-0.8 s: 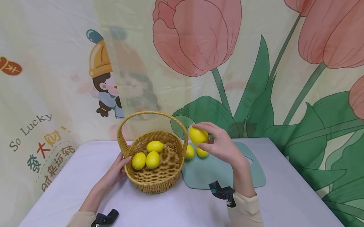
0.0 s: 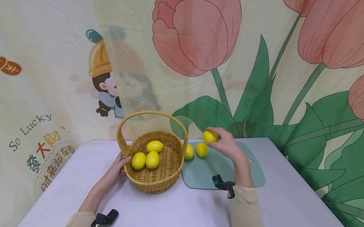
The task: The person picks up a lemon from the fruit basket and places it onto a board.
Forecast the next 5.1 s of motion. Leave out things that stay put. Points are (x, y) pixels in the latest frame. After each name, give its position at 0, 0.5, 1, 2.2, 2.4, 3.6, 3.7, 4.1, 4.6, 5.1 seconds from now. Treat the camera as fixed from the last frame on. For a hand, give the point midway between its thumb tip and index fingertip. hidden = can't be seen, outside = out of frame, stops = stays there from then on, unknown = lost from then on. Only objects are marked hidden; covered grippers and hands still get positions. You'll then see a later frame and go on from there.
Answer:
yellow lemon: (210, 137) (214, 141) (214, 146) (214, 149) stops
right hand: (206, 136) (210, 139) (210, 144) (211, 145) (212, 145) (212, 132) (210, 131) (203, 132) (193, 137) (183, 142)

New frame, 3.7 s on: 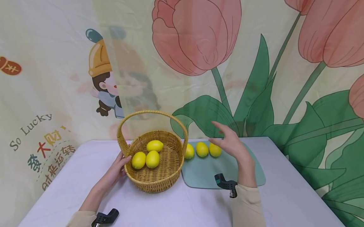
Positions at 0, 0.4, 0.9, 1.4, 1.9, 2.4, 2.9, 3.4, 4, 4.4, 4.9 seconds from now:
right hand: (210, 131) (203, 132) (193, 136) (183, 141) (171, 148) (165, 153) (159, 156) (154, 159) (150, 161) (150, 163) (150, 166)

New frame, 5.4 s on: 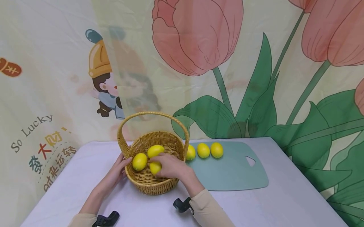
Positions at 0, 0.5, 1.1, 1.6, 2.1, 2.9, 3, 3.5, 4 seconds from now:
yellow lemon: (156, 167) (156, 166) (160, 164) (166, 161) (175, 156) (196, 154) (197, 155) (197, 162) (195, 167)
right hand: (151, 170) (152, 168) (156, 166) (161, 162) (170, 157) (190, 156) (192, 157) (193, 165) (191, 169)

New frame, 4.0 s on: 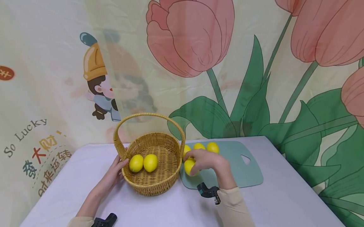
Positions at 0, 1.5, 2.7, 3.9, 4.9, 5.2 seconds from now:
right hand: (187, 169) (186, 171) (187, 167) (180, 159) (159, 164) (156, 165)

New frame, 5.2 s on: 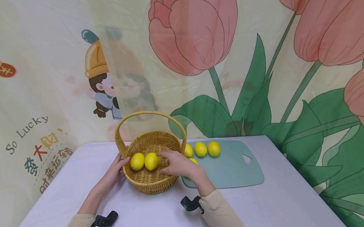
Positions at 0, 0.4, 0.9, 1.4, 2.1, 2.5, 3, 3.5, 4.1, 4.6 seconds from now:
yellow lemon: (151, 161) (151, 161) (151, 161) (151, 163) (151, 168) (154, 170) (155, 169) (155, 169) (161, 165) (170, 161)
right hand: (157, 163) (152, 162) (149, 163) (148, 165) (147, 169) (149, 172) (150, 172) (150, 171) (156, 167) (164, 163)

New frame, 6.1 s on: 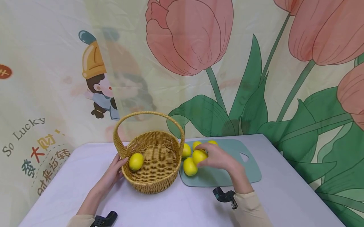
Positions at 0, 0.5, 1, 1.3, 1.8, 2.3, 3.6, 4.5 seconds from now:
yellow lemon: (200, 158) (203, 161) (204, 164) (203, 164) (202, 163) (202, 163) (203, 164) hidden
right hand: (195, 159) (199, 163) (199, 166) (198, 165) (197, 165) (197, 165) (194, 155) (174, 158)

